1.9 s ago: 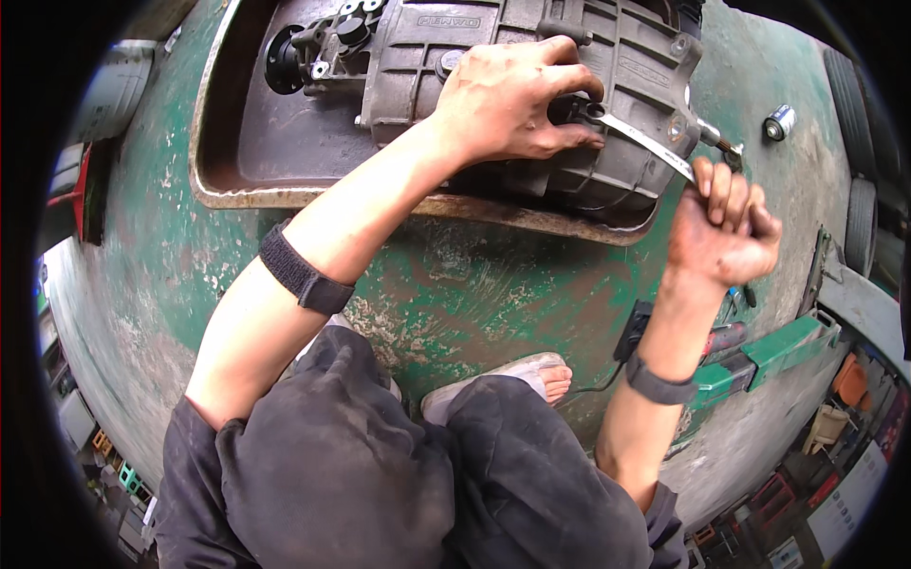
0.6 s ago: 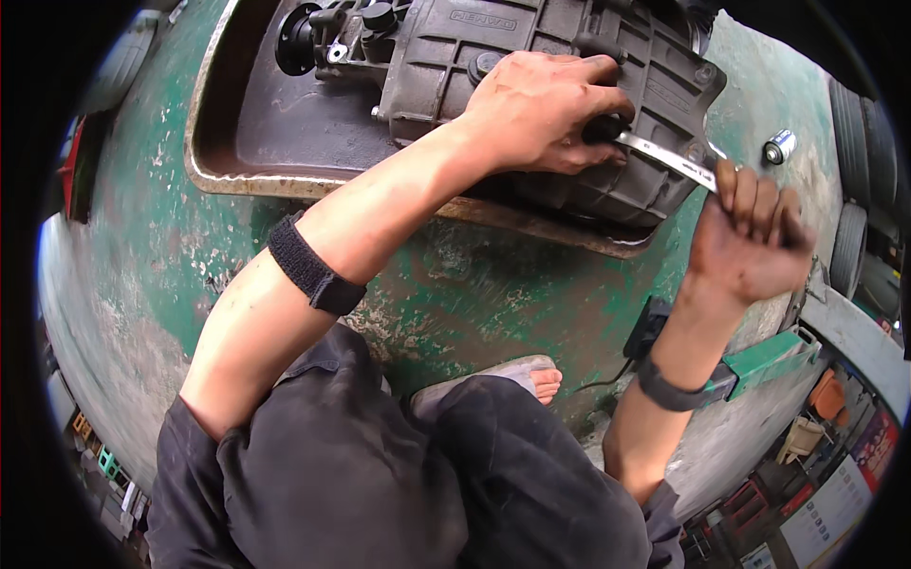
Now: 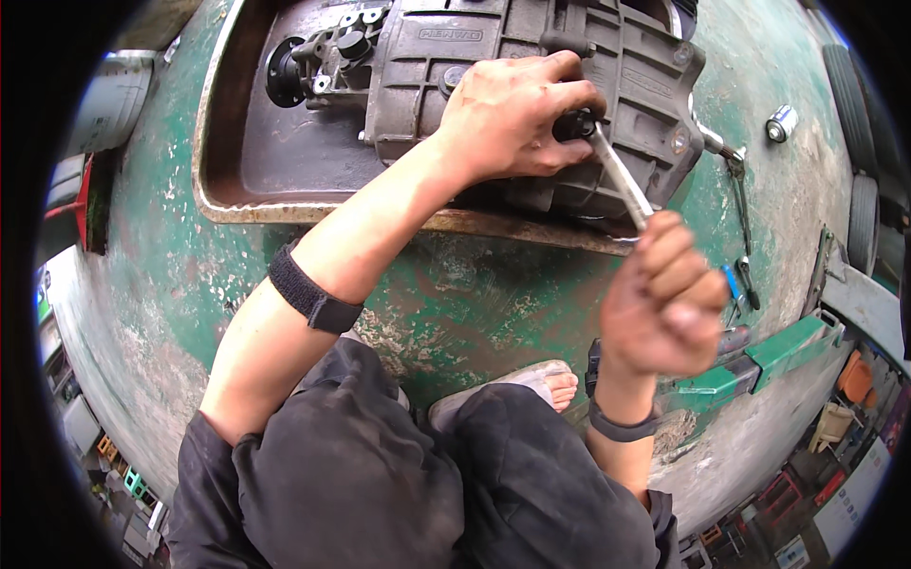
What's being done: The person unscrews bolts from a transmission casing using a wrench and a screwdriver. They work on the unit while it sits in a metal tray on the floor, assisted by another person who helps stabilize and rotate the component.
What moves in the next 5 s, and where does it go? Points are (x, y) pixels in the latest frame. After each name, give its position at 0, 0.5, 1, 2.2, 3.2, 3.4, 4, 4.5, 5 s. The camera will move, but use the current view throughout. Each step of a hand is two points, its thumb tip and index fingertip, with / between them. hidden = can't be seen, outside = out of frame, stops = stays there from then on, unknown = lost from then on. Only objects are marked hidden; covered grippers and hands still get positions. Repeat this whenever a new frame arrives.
silver combination wrench: (632, 193) (650, 124) (600, 203) (642, 177) (646, 205) (642, 196) (615, 205) (590, 202) (601, 204)
left hand: (579, 146)/(595, 109) (585, 144)/(596, 102) (586, 151)/(594, 107) (575, 137)/(592, 108) (579, 135)/(612, 102) (580, 136)/(603, 112) (580, 140)/(597, 115) (579, 135)/(595, 108) (578, 137)/(596, 104)
right hand: (683, 301)/(683, 309) (779, 109)/(759, 152) (592, 300)/(592, 303) (670, 235)/(663, 187) (662, 265)/(669, 243) (661, 246)/(666, 234) (612, 272)/(629, 233) (572, 251)/(592, 222) (593, 254)/(611, 227)

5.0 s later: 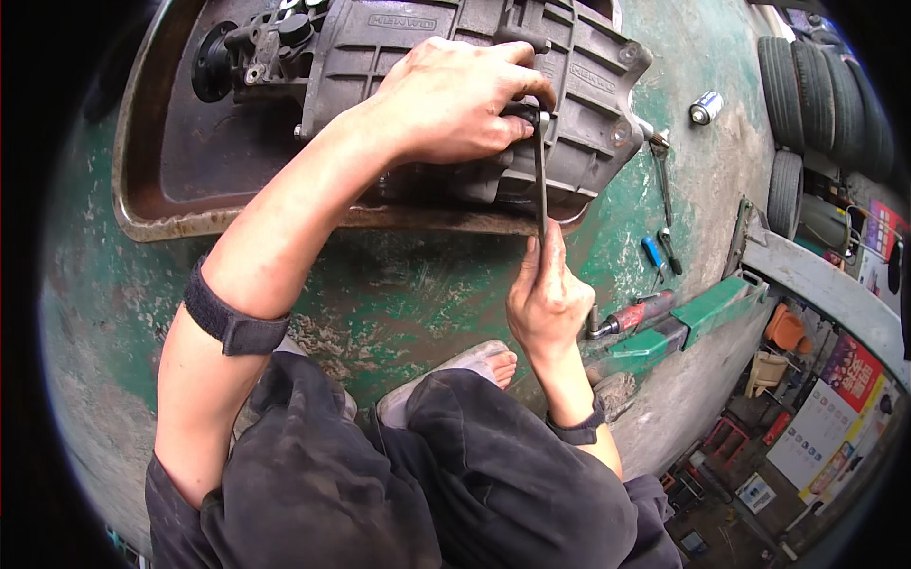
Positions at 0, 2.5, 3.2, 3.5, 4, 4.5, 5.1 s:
silver combination wrench: (541, 192) (563, 199) (598, 179) (564, 193) (575, 186) (587, 176) (548, 191)
left hand: (522, 130)/(542, 97) (523, 128)/(544, 96) (518, 126)/(540, 97) (521, 126)/(544, 100) (520, 126)/(553, 91) (526, 120)/(540, 91) (517, 150)/(529, 109)
right hand: (533, 240)/(551, 214) (537, 239)/(548, 223) (615, 226)/(618, 215) (567, 255)/(574, 236) (570, 241)/(575, 232) (605, 219)/(612, 212) (530, 237)/(539, 226)

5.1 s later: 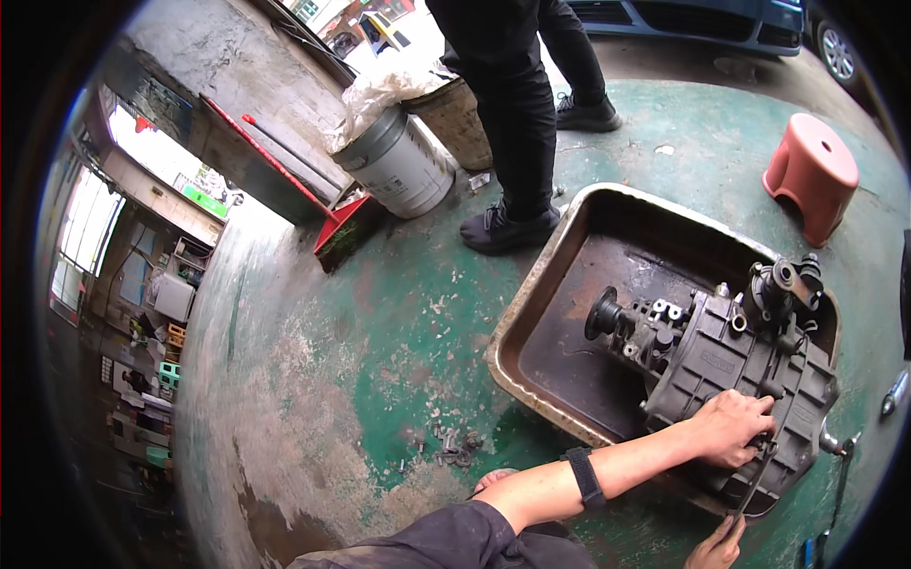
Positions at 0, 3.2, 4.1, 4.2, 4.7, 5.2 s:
silver combination wrench: (752, 488) hidden (736, 468) (733, 471) (749, 481) (757, 475)
dark steel casing bolt: (769, 442) hidden (750, 432) stops
left hand: (745, 456)/(762, 428) (764, 451)/(770, 424) (739, 441)/(750, 424) (742, 442)/(752, 424) (746, 443)/(753, 423) (750, 442)/(769, 413)
right hand: (726, 517)/(735, 512) (769, 480)/(764, 494) (709, 502)/(721, 501) (716, 494)/(724, 494) (741, 502)/(731, 506) (742, 500)/(735, 503)

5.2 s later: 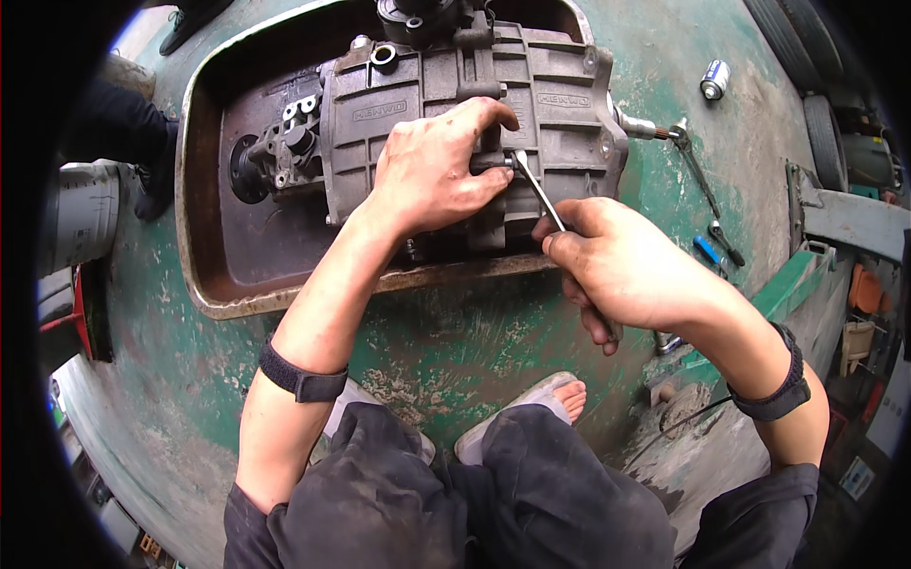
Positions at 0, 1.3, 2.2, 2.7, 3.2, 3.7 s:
silver combination wrench: (547, 203) (528, 212) (531, 125) (516, 124) (532, 151) (561, 206)
left hand: (507, 170)/(508, 124) (504, 169)/(501, 141) (498, 173)/(491, 133) (493, 170)/(487, 145) (502, 172)/(499, 134) (507, 171)/(523, 134)
right hand: (546, 245)/(543, 252) (512, 268)/(523, 238) (505, 154)/(529, 177) (521, 171)/(518, 143) (546, 178)/(543, 153) (583, 231)/(565, 201)

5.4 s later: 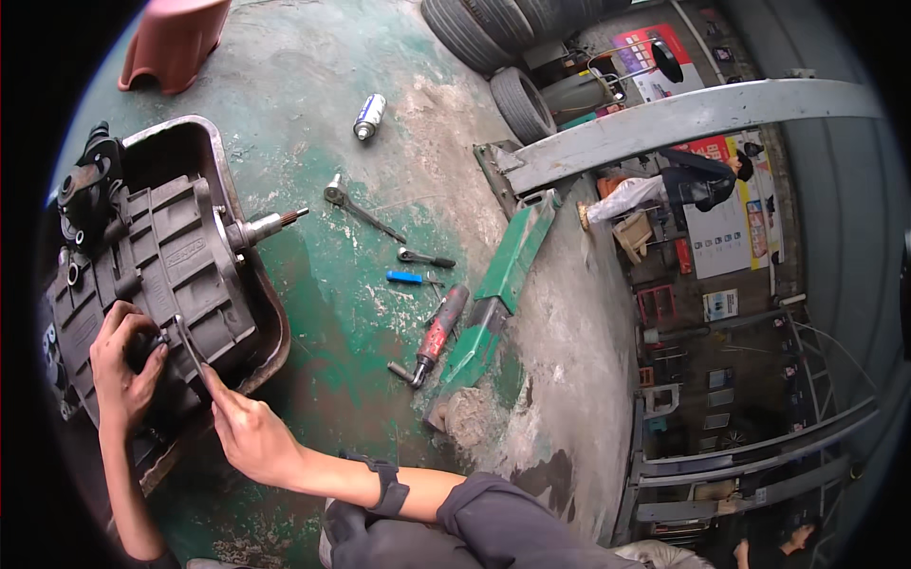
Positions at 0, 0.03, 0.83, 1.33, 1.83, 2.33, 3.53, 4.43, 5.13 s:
silver combination wrench: (195, 356) (194, 357) (198, 359) (207, 361) (197, 362) (212, 368) (201, 354) (206, 364) (179, 357)
left hand: (157, 351)/(143, 329) (157, 351)/(143, 329) (171, 344)/(158, 325) (171, 344)/(159, 325) (170, 341)/(158, 321) (170, 337)/(159, 319) (167, 347)/(155, 328) (162, 346)/(150, 327) (152, 342)/(142, 325)
right hand: (219, 413)/(208, 357) (218, 409)/(206, 355) (240, 420)/(213, 365) (234, 395)/(212, 352) (234, 411)/(207, 362) (233, 397)/(217, 357) (227, 382)/(217, 353) (223, 402)/(217, 361) (202, 411)/(198, 387)

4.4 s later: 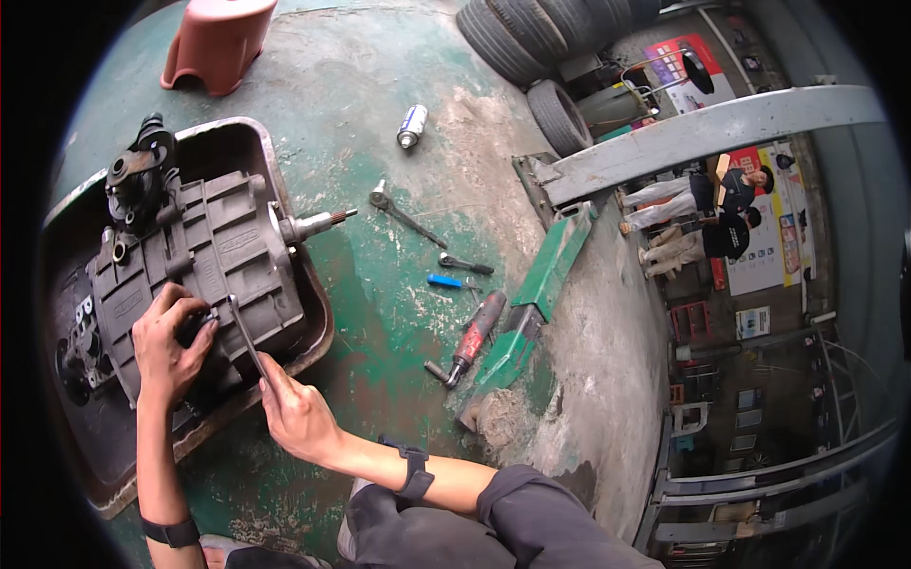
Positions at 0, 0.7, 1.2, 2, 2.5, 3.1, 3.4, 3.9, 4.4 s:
silver combination wrench: (251, 346) (225, 336) (234, 335) (226, 346) (268, 339) (246, 339) (264, 347) (245, 334) (258, 351)
dark steel casing bolt: (215, 314) (202, 311) (204, 305) (197, 308) (221, 309) (217, 310) (224, 308) (215, 311) (226, 305)
left hand: (208, 325)/(197, 307) (197, 322)/(188, 305) (191, 319)/(185, 301) (191, 318)/(186, 299) (215, 322)/(207, 302) stops
right hand: (263, 382)/(262, 344) (243, 388)/(240, 366) (244, 384)/(246, 343) (260, 400)/(246, 344) (293, 364)/(285, 343) (281, 393)/(273, 371) (271, 376)/(269, 344) (270, 367)/(273, 358) (271, 381)/(266, 351)

